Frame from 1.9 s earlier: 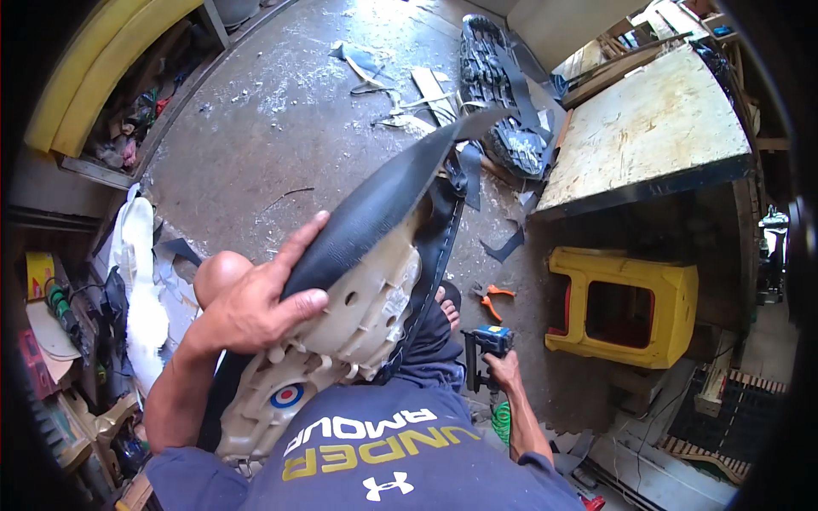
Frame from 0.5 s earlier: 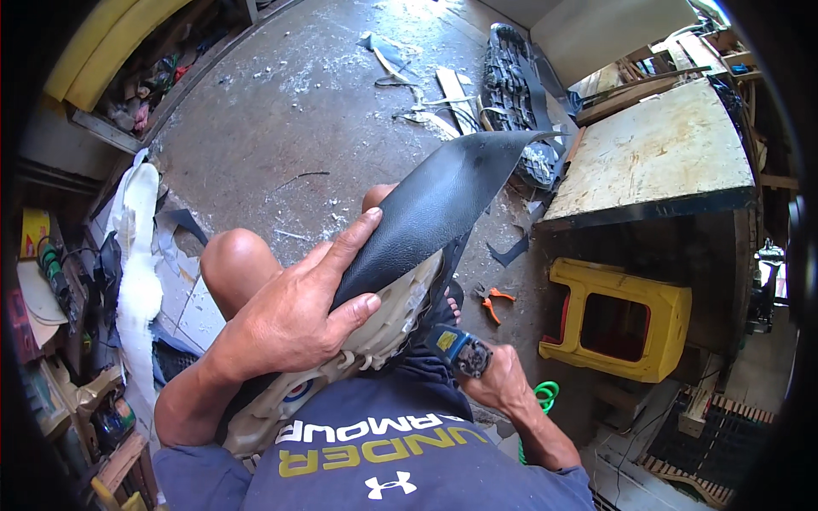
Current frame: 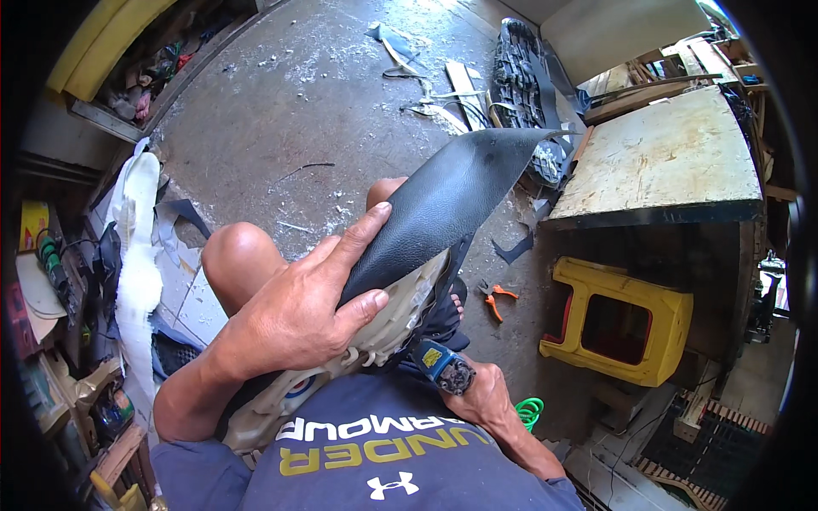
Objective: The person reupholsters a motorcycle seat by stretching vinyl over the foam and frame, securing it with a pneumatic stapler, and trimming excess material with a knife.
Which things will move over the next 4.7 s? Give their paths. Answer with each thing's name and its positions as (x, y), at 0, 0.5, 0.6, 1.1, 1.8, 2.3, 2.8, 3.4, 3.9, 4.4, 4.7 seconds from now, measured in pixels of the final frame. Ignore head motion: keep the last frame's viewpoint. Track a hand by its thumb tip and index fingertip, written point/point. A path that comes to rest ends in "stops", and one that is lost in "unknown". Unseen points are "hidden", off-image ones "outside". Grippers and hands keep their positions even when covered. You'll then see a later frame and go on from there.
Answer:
motorcycle seat with black vinyl cover: (381, 289) (377, 284) (376, 283) (374, 286) (400, 280) outside (338, 160) (384, 249) (426, 227) (408, 236) (404, 249)
blue and black pneumatic stapler: (445, 369) (457, 363) (456, 360) (450, 360) (501, 317) (530, 390) hidden hidden hidden hidden hidden
left hand: (374, 299)/(379, 209) (370, 293)/(373, 208) (368, 292)/(372, 207) (370, 293)/(373, 207) (361, 268)/(358, 198) unknown
right hand: (443, 382)/(446, 363) (449, 378)/(456, 366) (453, 376)/(460, 364) (451, 371)/(456, 355) (494, 335)/(502, 322) (501, 230)/(479, 204) (523, 283)/(504, 297) (542, 350)/(545, 345) (494, 272)/(497, 220) (386, 72)/(378, 100) (352, 111)/(348, 141)

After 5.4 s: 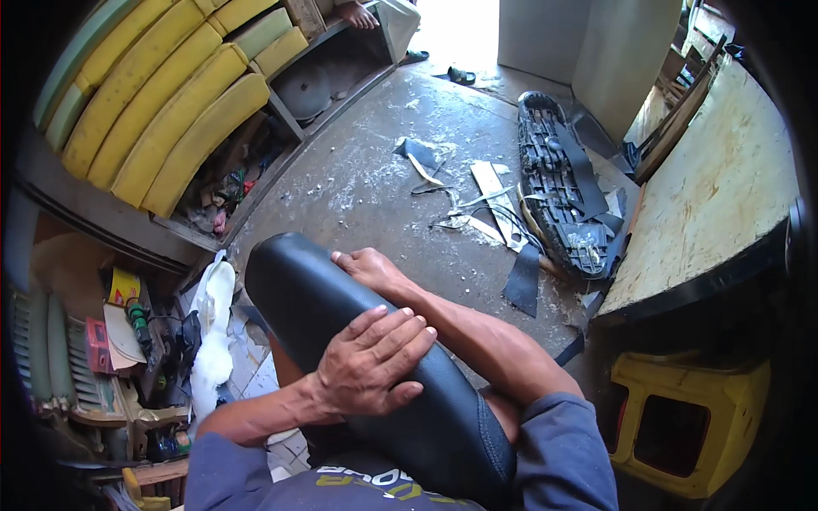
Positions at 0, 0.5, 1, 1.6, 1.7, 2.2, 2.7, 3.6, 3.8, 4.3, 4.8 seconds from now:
motorcycle seat with black vinyl cover: (383, 368) (385, 376) (368, 373) (365, 376) (385, 366) (391, 203) (394, 193) (432, 275) (434, 284) (420, 291) (417, 295)
blue and black pneumatic stapler: (525, 471) (525, 471) (525, 471) (525, 471) (525, 471) (525, 471) (525, 471) (525, 471) (525, 471) (530, 426) (451, 388)
left hand: (427, 386)/(429, 333) (400, 334)/(391, 323) (332, 304)/(319, 283) (294, 272)/(285, 287) (275, 245)/(271, 265) (237, 225)/(249, 247) (229, 242)/(250, 261) (410, 427)/(416, 408) (418, 421)/(423, 395) (412, 418)/(417, 389) (421, 418)/(422, 392)
right hand: (332, 252)/(344, 273) (317, 277)/(315, 295) (308, 301)/(314, 306) (473, 286)/(485, 285) (600, 253)/(606, 253) (257, 379)/(222, 355) (289, 348)/(267, 324) (539, 368)/(507, 359) (534, 434)/(541, 441) (518, 440)/(524, 440) (441, 403)/(461, 406)

